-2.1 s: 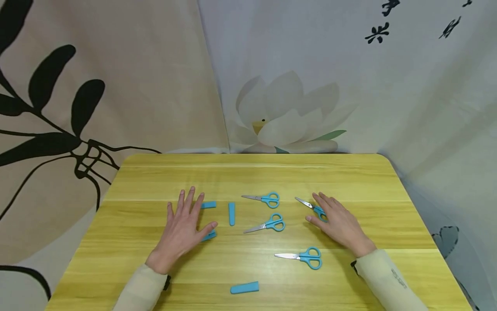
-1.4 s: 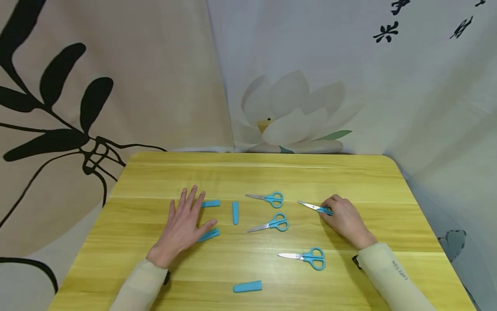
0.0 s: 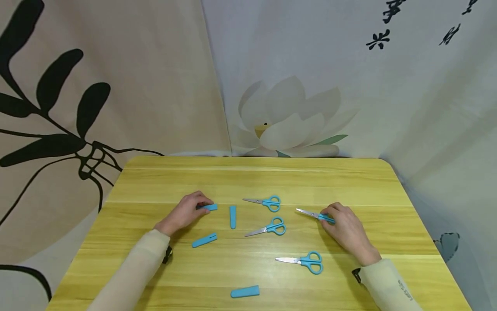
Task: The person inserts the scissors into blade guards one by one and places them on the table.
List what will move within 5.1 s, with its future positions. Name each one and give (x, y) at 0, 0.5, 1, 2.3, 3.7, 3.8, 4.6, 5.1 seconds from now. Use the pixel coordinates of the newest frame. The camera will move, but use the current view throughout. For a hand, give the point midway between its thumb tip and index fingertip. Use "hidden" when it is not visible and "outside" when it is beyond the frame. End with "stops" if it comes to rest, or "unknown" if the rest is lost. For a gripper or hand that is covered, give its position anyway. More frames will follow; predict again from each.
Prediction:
small blue-handled scissors: (318, 216) (317, 216) (316, 215) (294, 214) (281, 221) stops
blue plastic blade guard: (207, 207) (208, 207) (208, 204) (230, 211) (245, 218) stops
left hand: (207, 208) (207, 208) (208, 205) (229, 211) (242, 219) (242, 219) (245, 221) (246, 221)
right hand: (317, 219) (316, 218) (312, 218) (291, 217) (281, 224) (281, 224) (278, 225) (277, 225)

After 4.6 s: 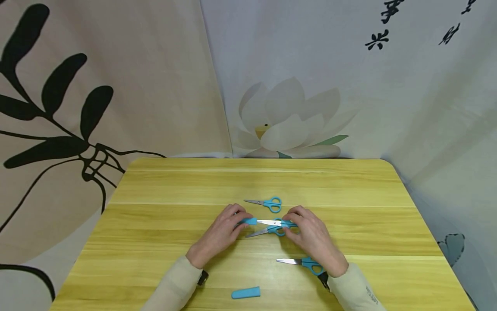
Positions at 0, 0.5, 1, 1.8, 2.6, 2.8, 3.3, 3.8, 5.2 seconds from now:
blue plastic blade guard: (248, 221) (249, 221) (249, 222) (251, 223) (254, 224) (254, 224) (255, 223) (257, 225) (263, 223)
left hand: (246, 222) (247, 222) (247, 222) (249, 223) (251, 224) (252, 224) (254, 224) (255, 225) (259, 224)

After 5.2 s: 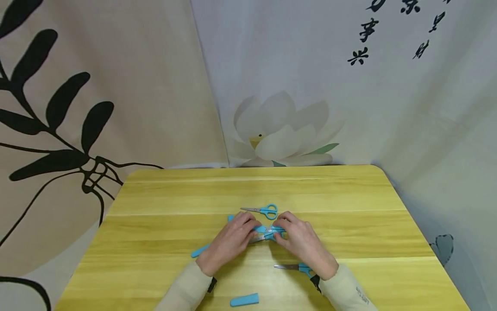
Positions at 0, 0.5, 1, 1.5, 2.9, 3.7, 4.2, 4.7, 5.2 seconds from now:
small blue-handled scissors: (271, 229) (269, 231) (268, 231) (267, 233) (211, 216) stops
blue plastic blade guard: (259, 229) (259, 230) (260, 230) (259, 233) (202, 216) (199, 213) stops
left hand: (255, 230) (256, 230) (258, 231) (257, 233) (201, 217) (200, 209) (195, 214) (187, 230) (184, 236)
right hand: (269, 231) (266, 232) (266, 233) (264, 234) (282, 231) (282, 227) (262, 215) (252, 211) (256, 215)

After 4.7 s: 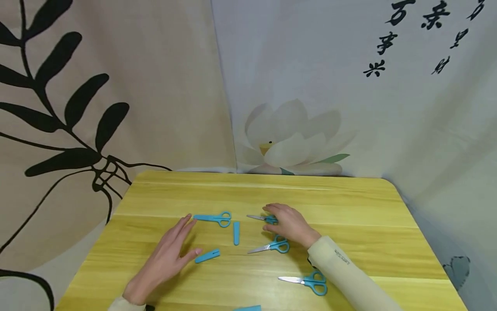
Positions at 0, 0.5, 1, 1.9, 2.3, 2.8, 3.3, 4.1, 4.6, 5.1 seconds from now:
small blue-handled scissors: (266, 219) (265, 218) (268, 217) (284, 221) (288, 224) (292, 227) (293, 230) (295, 236) stops
blue plastic blade guard: (207, 256) (207, 256) (207, 256) (207, 256) (208, 256) (209, 254) (211, 250) (229, 239) (238, 238) (247, 237)
left hand: (194, 234) (191, 239) (198, 243) (210, 250) (209, 256) (208, 255) (210, 251) (228, 240) (238, 240) (246, 238)
right hand: (259, 218) (263, 221) (264, 220) (280, 223) (284, 226) (288, 230) (289, 233) (291, 239) stops

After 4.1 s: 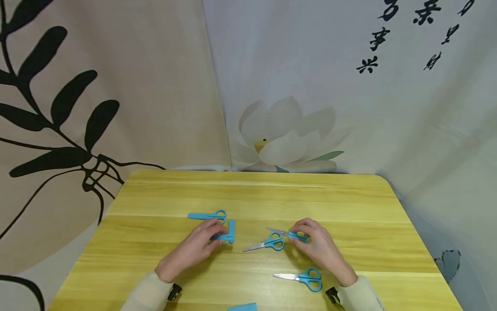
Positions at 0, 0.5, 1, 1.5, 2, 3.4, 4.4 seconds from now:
small blue-handled scissors: (289, 234) (288, 237) (288, 238) (282, 238) (277, 237) (270, 238) (268, 240)
blue plastic blade guard: (222, 238) (232, 236) (240, 236) (241, 235) (242, 235) (244, 238) (247, 238)
left hand: (222, 238) (231, 238) (239, 237) (240, 237) (240, 236) (242, 238) (245, 240)
right hand: (285, 237) (286, 241) (285, 241) (279, 241) (276, 240) (270, 241) (268, 242)

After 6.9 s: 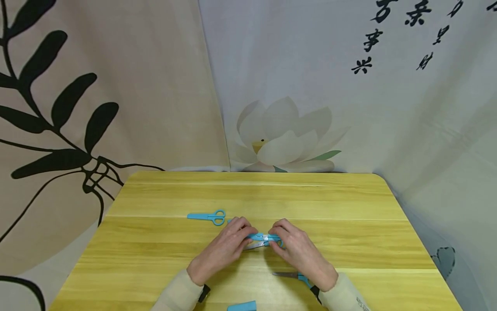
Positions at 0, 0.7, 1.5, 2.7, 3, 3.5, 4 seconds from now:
small blue-handled scissors: (266, 238) (266, 237) (266, 236) (260, 237) (241, 236) (206, 238) (203, 234)
blue plastic blade guard: (254, 237) (256, 237) (256, 235) (251, 235) (232, 235) (197, 237) (193, 233)
left hand: (250, 237) (251, 237) (252, 236) (249, 237) (227, 236) (193, 239) (189, 235)
right hand: (265, 240) (265, 239) (264, 239) (258, 237) (268, 231) (278, 227) (281, 227)

